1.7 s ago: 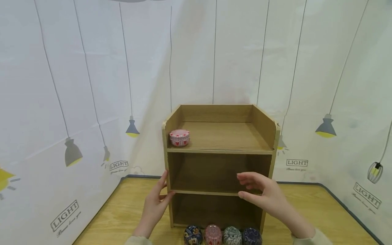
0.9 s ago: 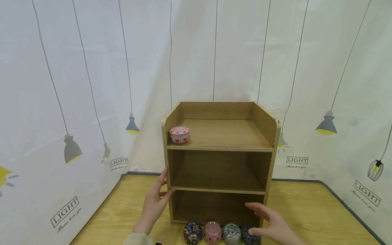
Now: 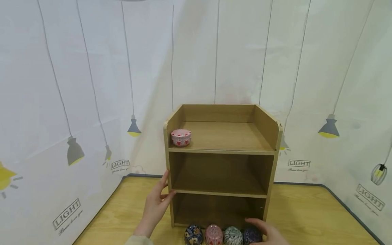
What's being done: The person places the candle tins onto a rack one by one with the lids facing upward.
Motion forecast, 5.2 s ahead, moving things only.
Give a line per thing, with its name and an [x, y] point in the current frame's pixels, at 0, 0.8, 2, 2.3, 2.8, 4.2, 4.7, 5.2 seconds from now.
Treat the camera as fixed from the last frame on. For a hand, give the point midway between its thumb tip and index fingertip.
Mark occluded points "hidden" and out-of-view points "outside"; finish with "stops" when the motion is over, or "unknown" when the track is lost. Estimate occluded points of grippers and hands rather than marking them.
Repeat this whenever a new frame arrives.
dark purple patterned candle tin: [252, 236] [252, 236] [253, 235] [254, 234] [255, 229] [249, 217] [249, 214] [248, 211]
right hand: [246, 224] [244, 231] [245, 229] [246, 228] [247, 224] [244, 214] [242, 211] [242, 209]

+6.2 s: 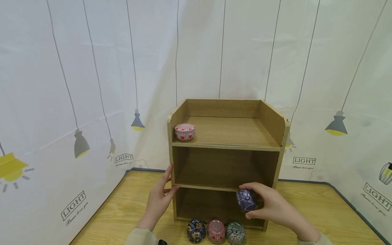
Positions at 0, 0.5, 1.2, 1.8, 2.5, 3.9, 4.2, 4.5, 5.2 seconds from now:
dark purple patterned candle tin: [247, 200] [245, 196] [241, 188] [235, 183] [226, 179] [220, 169] [220, 167] [218, 166] [218, 160]
right hand: [240, 197] [238, 193] [235, 185] [229, 180] [221, 176] [215, 168] [214, 166] [213, 165] [213, 160]

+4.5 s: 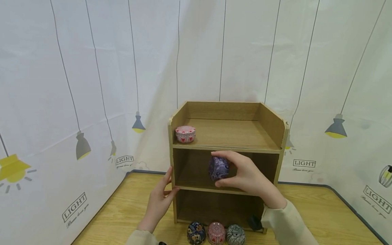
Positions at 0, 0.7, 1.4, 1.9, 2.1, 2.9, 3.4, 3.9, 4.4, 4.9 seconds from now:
dark purple patterned candle tin: [219, 168] [218, 162] [216, 150] [215, 140] [216, 136] [215, 131] stops
right hand: [213, 167] [213, 162] [213, 150] [213, 140] [213, 136] [212, 130] stops

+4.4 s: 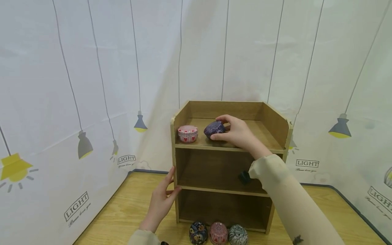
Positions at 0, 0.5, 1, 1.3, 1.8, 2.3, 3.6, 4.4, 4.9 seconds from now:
dark purple patterned candle tin: [214, 130] [215, 130] [212, 130] [211, 130] [208, 130] stops
right hand: [213, 128] [214, 127] [212, 128] [211, 127] [208, 127] [205, 126] [219, 133] [235, 177] [236, 198]

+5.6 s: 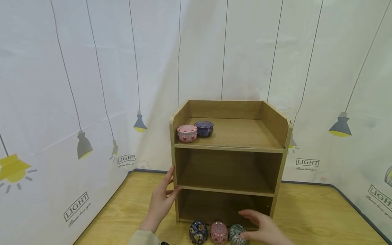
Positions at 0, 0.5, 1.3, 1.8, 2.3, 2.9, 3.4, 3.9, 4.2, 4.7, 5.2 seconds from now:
green and white patterned candle tin: [238, 235] [238, 235] [238, 235] [238, 235] [239, 235] [242, 231] [238, 228] [237, 223] [238, 222] stops
right hand: [238, 216] [237, 220] [232, 225] [232, 227] [233, 228] [237, 226] [233, 223] [232, 219] [233, 217] stops

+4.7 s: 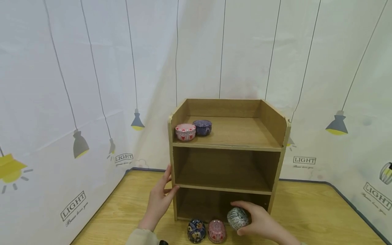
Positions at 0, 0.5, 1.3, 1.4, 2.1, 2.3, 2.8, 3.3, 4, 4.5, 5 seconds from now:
green and white patterned candle tin: [238, 218] [238, 218] [239, 217] [239, 217] [238, 216] [238, 215] [236, 211] [235, 208] [233, 204] [232, 199] [230, 193]
right hand: [232, 213] [233, 214] [232, 211] [231, 211] [231, 211] [231, 211] [229, 206] [228, 202] [225, 197] [225, 192] [224, 188]

